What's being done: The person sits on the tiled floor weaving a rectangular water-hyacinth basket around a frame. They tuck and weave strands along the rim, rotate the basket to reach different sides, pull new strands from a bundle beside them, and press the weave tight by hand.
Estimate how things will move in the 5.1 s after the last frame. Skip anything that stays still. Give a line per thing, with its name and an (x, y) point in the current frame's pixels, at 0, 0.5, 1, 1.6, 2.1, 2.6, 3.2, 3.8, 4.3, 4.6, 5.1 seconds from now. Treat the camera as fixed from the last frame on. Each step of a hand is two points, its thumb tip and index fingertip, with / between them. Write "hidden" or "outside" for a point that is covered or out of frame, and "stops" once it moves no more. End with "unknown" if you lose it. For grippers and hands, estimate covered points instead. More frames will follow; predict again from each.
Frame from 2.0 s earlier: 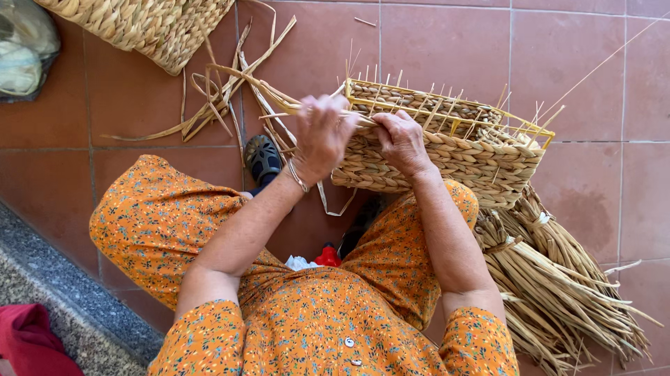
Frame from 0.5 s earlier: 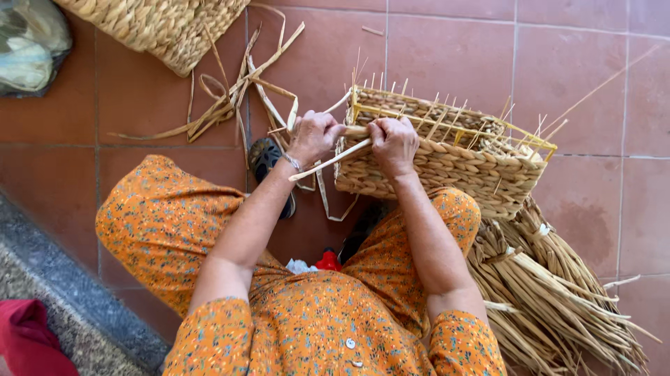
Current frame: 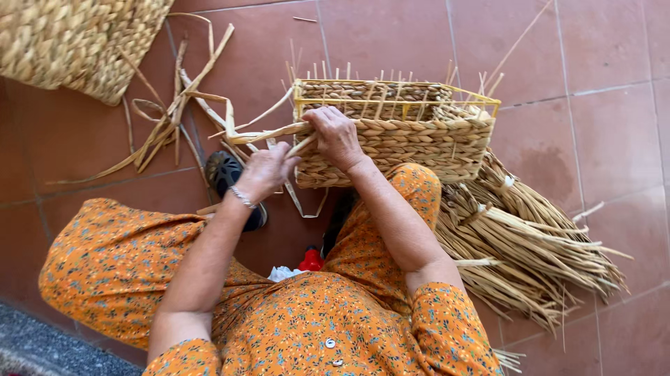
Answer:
partly woven rectangular basket with yellow frame: (394, 134) (396, 125) (392, 120) (391, 119) (391, 121) (389, 120) (393, 120) (394, 118) (393, 118) (396, 115) (342, 97)
long water-hyacinth weaving strand: hidden hidden hidden hidden hidden hidden hidden hidden (159, 108) (187, 106) (244, 41)
left hand: (300, 161)/(286, 153) (300, 126)/(305, 115) (309, 100)/(319, 97) (301, 97)/(291, 89) (302, 99)/(306, 94) (300, 99)/(302, 94) (283, 96)/(285, 97) (293, 148)/(284, 159) (281, 88)/(271, 73) (252, 105)/(251, 102) (286, 113)/(253, 78)
right hand: (311, 125)/(306, 115) (312, 110)/(312, 105) (309, 114)/(308, 107) (314, 115)/(314, 85) (315, 121)/(307, 103) (316, 116)/(314, 107) (295, 109)/(307, 106) (301, 108)/(306, 102) (302, 107)/(308, 100) (308, 91)/(311, 89) (436, 56)/(433, 47)

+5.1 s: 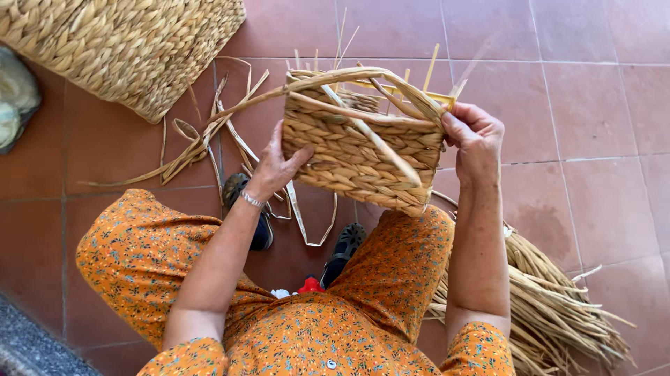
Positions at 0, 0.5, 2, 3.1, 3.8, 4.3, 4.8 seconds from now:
partly woven rectangular basket with yellow frame: (362, 141) (348, 169) stops
long water-hyacinth weaving strand: (288, 88) (294, 133) (306, 140) (277, 157) (273, 162) (270, 166) (313, 173)
left hand: (311, 149)/(287, 119) (294, 183)/(271, 147) (380, 160)/(389, 171) (376, 215)/(365, 191) (386, 181)/(397, 162) (348, 179)/(358, 154) (381, 140)/(383, 138)
right hand: (444, 115)/(442, 108) (420, 172)/(429, 162) (410, 163)/(410, 156) (403, 160)/(400, 155) (406, 154)/(409, 151) (412, 152)/(417, 150) (397, 156)/(406, 148)

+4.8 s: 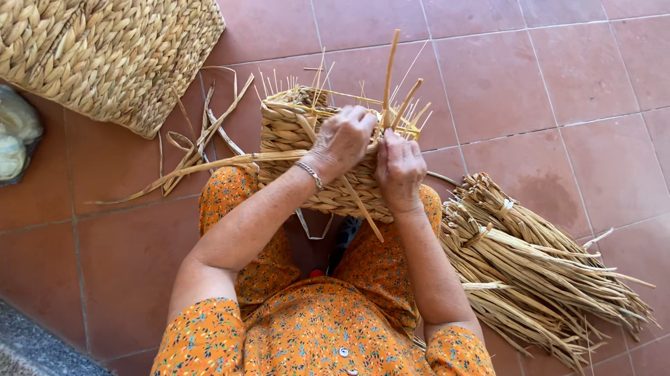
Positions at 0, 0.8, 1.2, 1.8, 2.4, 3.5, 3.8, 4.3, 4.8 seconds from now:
long water-hyacinth weaving strand: (251, 159) (251, 159) (251, 159) (251, 159) (251, 159) (254, 160) (259, 161) (254, 160) (261, 135)
left hand: (365, 125)/(367, 123) (377, 162)/(389, 161) (373, 158)/(377, 160) (360, 155)/(356, 151) (336, 136)/(359, 105) (345, 167)/(351, 159) (365, 176)/(373, 152) (363, 172)/(371, 158) (356, 150)/(350, 149)
right hand: (381, 138)/(388, 130) (359, 174)/(371, 168) (386, 166)/(400, 151) (388, 165)/(403, 152) (370, 149)/(375, 112) (378, 166)/(384, 161) (391, 166)/(396, 161) (384, 168)/(391, 161) (390, 166)/(395, 163)

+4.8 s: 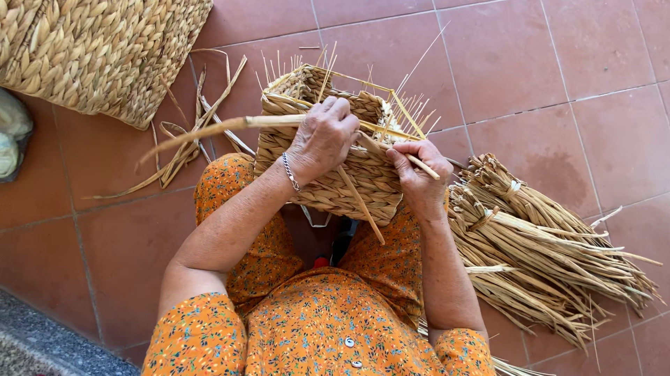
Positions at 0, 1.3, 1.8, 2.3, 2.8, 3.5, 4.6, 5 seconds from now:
long water-hyacinth weaving strand: (251, 122) (260, 150) (257, 149) (225, 151) (408, 60) (504, 92) (453, 109) (424, 97)
left hand: (354, 134)/(348, 134) (372, 150)/(391, 113) (374, 155)/(392, 117) (380, 154)/(391, 120) (395, 128)/(384, 123) (378, 145)/(388, 142) (395, 129)/(398, 120) (394, 128)/(397, 122)
right hand: (391, 151)/(397, 147) (386, 107)/(383, 100) (359, 118)/(354, 115) (356, 113)/(354, 110) (446, 62)/(455, 50) (505, 112)/(500, 119) (397, 158)/(400, 155) (397, 157)/(397, 148)

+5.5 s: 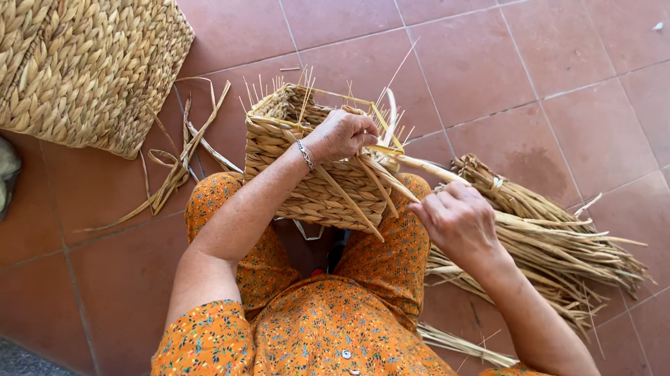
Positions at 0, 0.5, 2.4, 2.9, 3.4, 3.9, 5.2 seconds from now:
long water-hyacinth weaving strand: (445, 175) (440, 260) (462, 215) (472, 209) (475, 213) (407, 163) (265, 88)
left hand: (375, 140)/(374, 137) (356, 152)/(357, 147) (364, 181)/(365, 176) (365, 185)/(367, 178) (372, 176)/(385, 150) (343, 126)/(354, 115) (340, 131)/(341, 125)
right hand: (406, 201)/(429, 206) (474, 291)/(472, 301) (619, 255)/(626, 253) (437, 199)/(436, 197) (426, 208)/(423, 195) (395, 162)/(393, 154) (390, 157)/(396, 150)

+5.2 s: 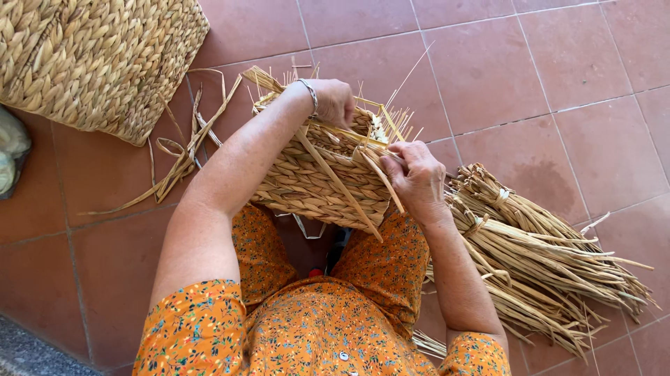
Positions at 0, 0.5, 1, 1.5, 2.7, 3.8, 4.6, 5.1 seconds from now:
long water-hyacinth weaving strand: (267, 81) (261, 75) (269, 88) (312, 132) (253, 190) (415, 231) (412, 219) (420, 236)
left hand: (339, 130)/(340, 124) (344, 137)/(326, 139) (339, 144)/(341, 135) (333, 183)/(342, 158) (266, 185)/(288, 167) (354, 169)/(373, 151) (368, 170)/(393, 155) (384, 165)/(386, 156)
right hand: (385, 158)/(392, 151) (391, 162)/(393, 157) (395, 163)/(399, 154) (382, 172)/(383, 166) (396, 158)/(399, 159) (388, 193)/(393, 168) (399, 171)/(399, 162) (398, 164)/(410, 161)

